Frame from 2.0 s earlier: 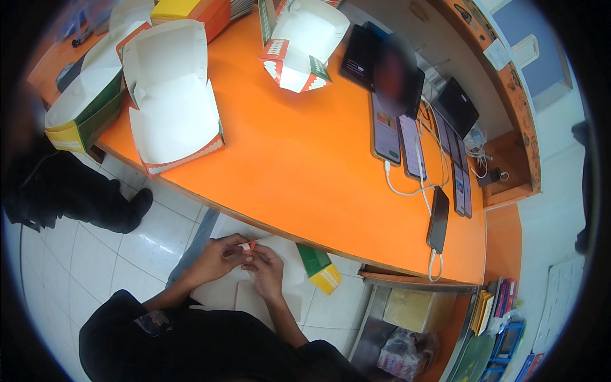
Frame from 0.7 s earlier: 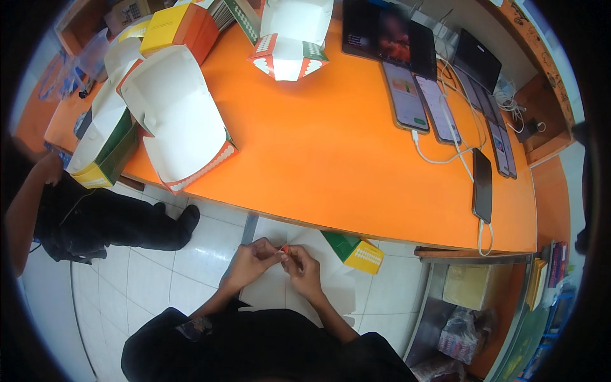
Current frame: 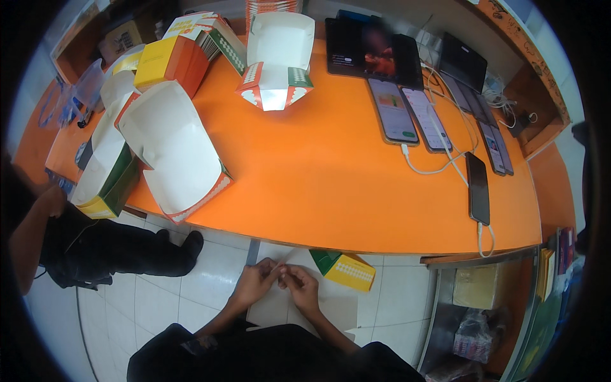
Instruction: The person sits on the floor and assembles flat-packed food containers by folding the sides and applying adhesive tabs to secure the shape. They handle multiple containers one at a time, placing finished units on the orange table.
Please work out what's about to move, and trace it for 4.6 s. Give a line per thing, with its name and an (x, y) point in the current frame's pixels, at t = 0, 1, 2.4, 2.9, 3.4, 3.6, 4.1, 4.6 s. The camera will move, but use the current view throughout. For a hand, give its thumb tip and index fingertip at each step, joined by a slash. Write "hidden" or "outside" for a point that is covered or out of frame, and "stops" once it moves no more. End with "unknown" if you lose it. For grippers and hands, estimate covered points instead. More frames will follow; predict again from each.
yellow, orange and green food container: (313, 267) (319, 269) (293, 268) (294, 268) (295, 263) (295, 261) (292, 260) (288, 259)
left hand: (282, 270)/(275, 271) (286, 269)/(279, 266) (262, 258)/(258, 249) (266, 261)/(258, 254) (304, 293)/(301, 283) (301, 277)/(296, 276) (302, 270)/(296, 273) (303, 282)/(302, 279)
right hand: (282, 275)/(281, 269) (288, 269)/(287, 266) (305, 277)/(304, 274) (304, 278)/(306, 272) (312, 276)/(314, 274) (310, 279)/(311, 280) stops

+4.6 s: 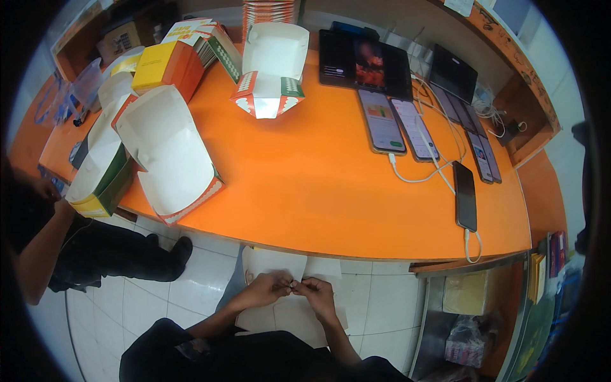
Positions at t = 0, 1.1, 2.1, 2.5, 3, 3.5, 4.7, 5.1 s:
yellow, orange and green food container: (277, 265) (275, 265) (270, 265) (270, 264) (263, 263) stops
left hand: (292, 288)/(291, 285) (293, 284)/(289, 283) (290, 293)/(288, 290) (277, 286)/(279, 279) (277, 287)/(278, 281) (279, 286)/(276, 285) (283, 291)/(279, 288) (279, 291)/(277, 289)
right hand: (295, 283)/(295, 286) (301, 282)/(296, 283) (296, 292)/(294, 294) (283, 285)/(287, 287) (286, 280)/(283, 280) (287, 280)/(284, 280) (285, 288)/(294, 293) (285, 290)/(285, 294)

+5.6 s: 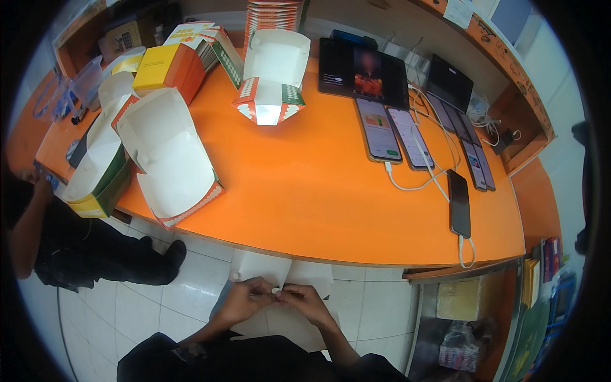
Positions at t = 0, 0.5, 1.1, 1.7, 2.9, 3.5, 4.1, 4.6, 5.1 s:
yellow, orange and green food container: (261, 269) (253, 266) (248, 275) (245, 275) (257, 288) (243, 280) (244, 276) (239, 276) (238, 277)
left hand: (272, 297)/(270, 291) (259, 289)/(254, 285) (265, 295)/(266, 285) (268, 296)/(262, 287) (282, 319)/(280, 312) (269, 308)/(264, 297) (267, 300)/(264, 294) (263, 298)/(260, 293) (262, 300)/(262, 293)
right hand: (279, 294)/(274, 295) (304, 306)/(299, 288) (371, 84)/(369, 64) (317, 347)/(303, 333) (285, 310)/(292, 308) (276, 306)/(276, 304) (273, 300)/(273, 300) (266, 301)/(267, 292) (372, 93)/(363, 82)

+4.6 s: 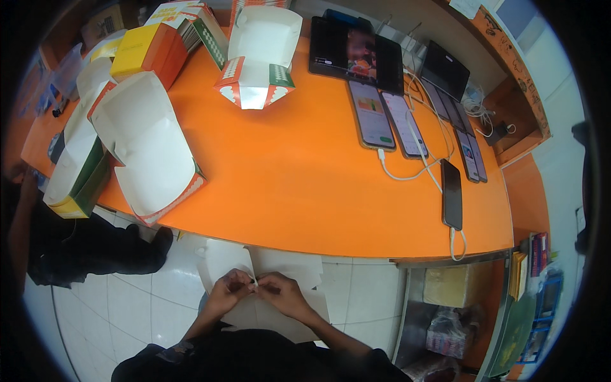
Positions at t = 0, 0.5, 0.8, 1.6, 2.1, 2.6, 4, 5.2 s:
yellow, orange and green food container: (226, 265) (225, 266) (226, 270) (248, 267) (245, 266) (241, 267) (235, 264) (219, 269)
left hand: (251, 287)/(248, 282) (251, 289)/(250, 282) (251, 296)/(251, 291) (275, 290)/(277, 288) (272, 290)/(270, 283) (271, 292)/(271, 290) (266, 284)/(265, 281) (246, 260)/(252, 266)
right hand: (254, 291)/(255, 282) (366, 76)/(357, 64) (372, 56)/(374, 38) (281, 291)/(286, 289) (278, 286)/(282, 290) (274, 288)/(281, 292) (268, 284)/(268, 269) (267, 290)/(268, 279)

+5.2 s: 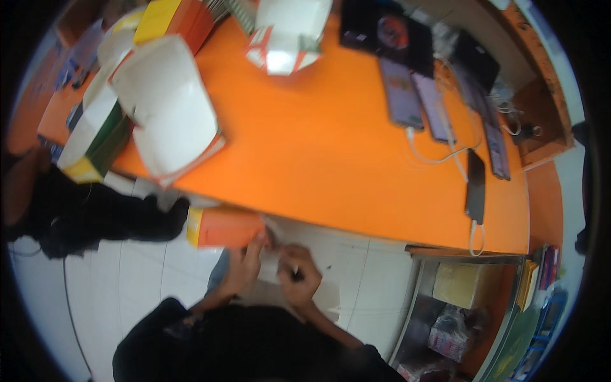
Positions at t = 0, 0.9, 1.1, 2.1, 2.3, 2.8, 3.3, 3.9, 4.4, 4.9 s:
yellow, orange and green food container: (234, 239) (245, 244) (248, 242) (249, 245) (249, 243) (249, 249) (246, 252) (258, 239) (291, 252) (273, 251)
left hand: (262, 231)/(268, 238) (285, 260)/(279, 249) (280, 260)/(281, 248) (271, 255)/(268, 248) (271, 251)/(267, 241) (273, 248)/(271, 239) (268, 241)/(264, 234) (284, 248)/(285, 225) (264, 231)/(253, 205) (234, 217)/(244, 209)
right hand: (281, 264)/(283, 253) (274, 266)/(281, 238) (276, 254)/(281, 231) (287, 249)/(288, 243) (280, 247)/(281, 241) (281, 244)/(281, 240) (272, 254)/(271, 238) (273, 256)/(289, 223) (319, 255)/(318, 231) (315, 258)/(312, 247)

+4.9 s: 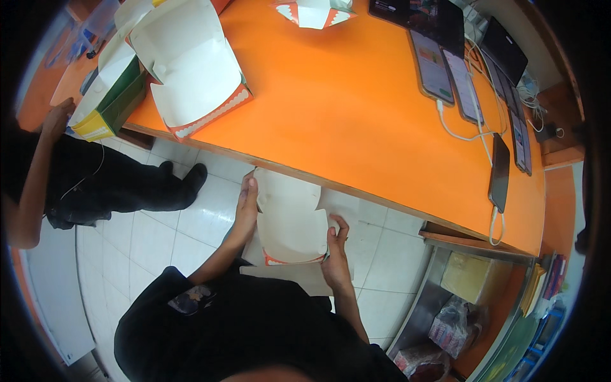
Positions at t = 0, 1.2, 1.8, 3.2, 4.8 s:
yellow, orange and green food container: (289, 218) (289, 202) (291, 197) (299, 100) (367, 101)
flat white container blank: (291, 275) (291, 275) (291, 275) (307, 242) (294, 252)
left hand: (251, 180)/(263, 173) (276, 227)/(277, 200) (276, 216)/(279, 204) (287, 207)/(275, 179) (247, 161)/(259, 178)
right hand: (333, 228)/(330, 217) (297, 224)/(307, 195) (298, 222)/(301, 208) (355, 161)/(383, 118) (306, 185)/(313, 169)

